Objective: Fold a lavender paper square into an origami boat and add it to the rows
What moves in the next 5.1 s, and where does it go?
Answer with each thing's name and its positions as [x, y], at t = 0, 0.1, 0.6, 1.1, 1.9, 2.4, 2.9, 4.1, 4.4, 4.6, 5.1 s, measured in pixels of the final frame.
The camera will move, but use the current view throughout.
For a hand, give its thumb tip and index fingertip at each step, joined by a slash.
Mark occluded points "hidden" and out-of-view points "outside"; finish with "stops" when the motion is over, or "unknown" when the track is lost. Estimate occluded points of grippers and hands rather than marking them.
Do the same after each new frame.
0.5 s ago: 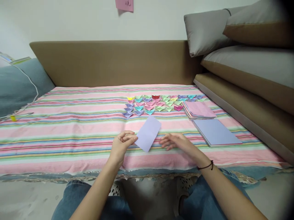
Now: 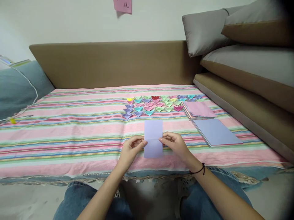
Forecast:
lavender folding paper: [153, 139] [153, 139] [152, 141] [151, 142] [151, 138] [151, 141] [152, 148] [150, 144] [150, 143] [148, 139] [152, 143]
left hand: [147, 142]/[146, 140] [147, 141]/[146, 144] [143, 143]/[148, 140] [149, 145]/[148, 140] [147, 144]/[146, 140] [144, 142]/[146, 143] [147, 143]/[145, 138] [146, 142]/[146, 139] [146, 141]/[145, 140] [146, 141]/[142, 140] [150, 147]/[145, 136]
right hand: [159, 139]/[162, 140] [158, 140]/[161, 142] [163, 141]/[158, 137] [158, 144]/[156, 139] [157, 144]/[157, 139] [157, 144]/[157, 139] [161, 136]/[157, 134] [157, 142]/[156, 142] [158, 139]/[156, 143] [157, 142]/[154, 140] [158, 142]/[160, 135]

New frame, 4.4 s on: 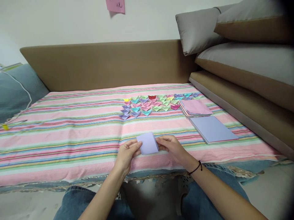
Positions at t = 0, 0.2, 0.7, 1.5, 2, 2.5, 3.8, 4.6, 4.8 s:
lavender folding paper: [147, 143] [146, 139] [149, 143] [152, 150] [150, 144] [151, 143] stops
left hand: [143, 142]/[142, 140] [143, 141]/[140, 141] [148, 147]/[143, 136] [146, 156]/[149, 154] [146, 147]/[145, 153] [156, 151]/[155, 141] stops
right hand: [156, 139]/[154, 143] [154, 143]/[151, 140] [156, 141]/[158, 135] [161, 152]/[156, 150] [156, 144]/[159, 150] [156, 143]/[159, 149] [156, 134]/[155, 135] [156, 133]/[155, 135] [157, 131]/[156, 131]

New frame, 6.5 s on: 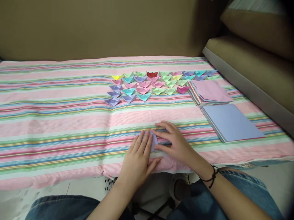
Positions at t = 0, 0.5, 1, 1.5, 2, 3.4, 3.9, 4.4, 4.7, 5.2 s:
lavender folding paper: [150, 141] [147, 140] [147, 141] [147, 141] [147, 142] [153, 161] [151, 160] [157, 160] [155, 160] [151, 152]
right hand: [155, 145]/[151, 131] [154, 146]/[151, 132] [156, 142]/[152, 132] [155, 143]/[151, 133] [155, 144]/[151, 133] [152, 147]/[153, 148] [150, 145]/[151, 146] [151, 143]/[150, 146] [151, 146]/[151, 147] [158, 139]/[159, 139]

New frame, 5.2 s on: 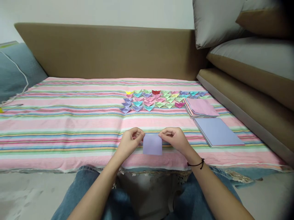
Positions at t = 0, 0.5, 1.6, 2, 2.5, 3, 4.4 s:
lavender folding paper: [153, 144] [152, 145] [155, 151] [149, 145] [146, 136] [149, 133] [153, 135]
left hand: [146, 133]/[144, 137] [152, 136]/[148, 141] [155, 140]/[154, 142] [146, 132]/[145, 136] [139, 126]/[138, 128] [157, 137]/[156, 133] [151, 135]/[146, 129]
right hand: [158, 135]/[159, 136] [157, 136]/[158, 138] [155, 139]/[155, 142] [155, 139]/[155, 144] [153, 136]/[150, 136] [155, 133]/[152, 127] [159, 141]/[156, 129]

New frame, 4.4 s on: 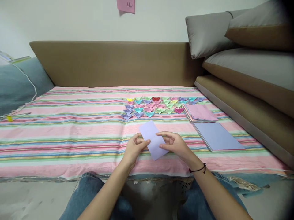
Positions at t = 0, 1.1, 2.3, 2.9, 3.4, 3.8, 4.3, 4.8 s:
lavender folding paper: [154, 140] [159, 132] [162, 128] [160, 130] [156, 132] [155, 133] [156, 133] [159, 134]
left hand: [152, 140]/[148, 135] [150, 143]/[153, 139] [146, 138]/[143, 138] [149, 143]/[148, 141] [152, 141]/[148, 140] [152, 139]/[145, 137] [150, 138]/[148, 135] [153, 139]/[150, 137]
right hand: [160, 146]/[157, 135] [160, 144]/[158, 134] [163, 138]/[163, 139] [162, 142]/[163, 139] [157, 144]/[158, 145] [156, 140]/[159, 141] [156, 139]/[159, 140] [155, 140]/[163, 130]

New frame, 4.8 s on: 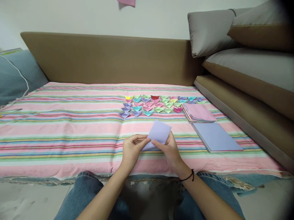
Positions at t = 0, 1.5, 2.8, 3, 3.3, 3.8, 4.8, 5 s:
lavender folding paper: [157, 134] [163, 123] [160, 123] [160, 124] [160, 124] [160, 124] [163, 123] [163, 124]
left hand: [151, 139]/[148, 137] [151, 123]/[148, 123] [145, 122]/[142, 123] [144, 121]/[141, 122] [143, 121]/[140, 122] [143, 121]/[138, 121] [143, 121]/[137, 118] [143, 121]/[136, 118]
right hand: [154, 140]/[162, 130] [158, 122]/[162, 117] [156, 122]/[161, 117] [156, 123]/[163, 117] [156, 123]/[163, 117] [157, 123]/[162, 117] [158, 122]/[165, 116] [159, 122]/[166, 117]

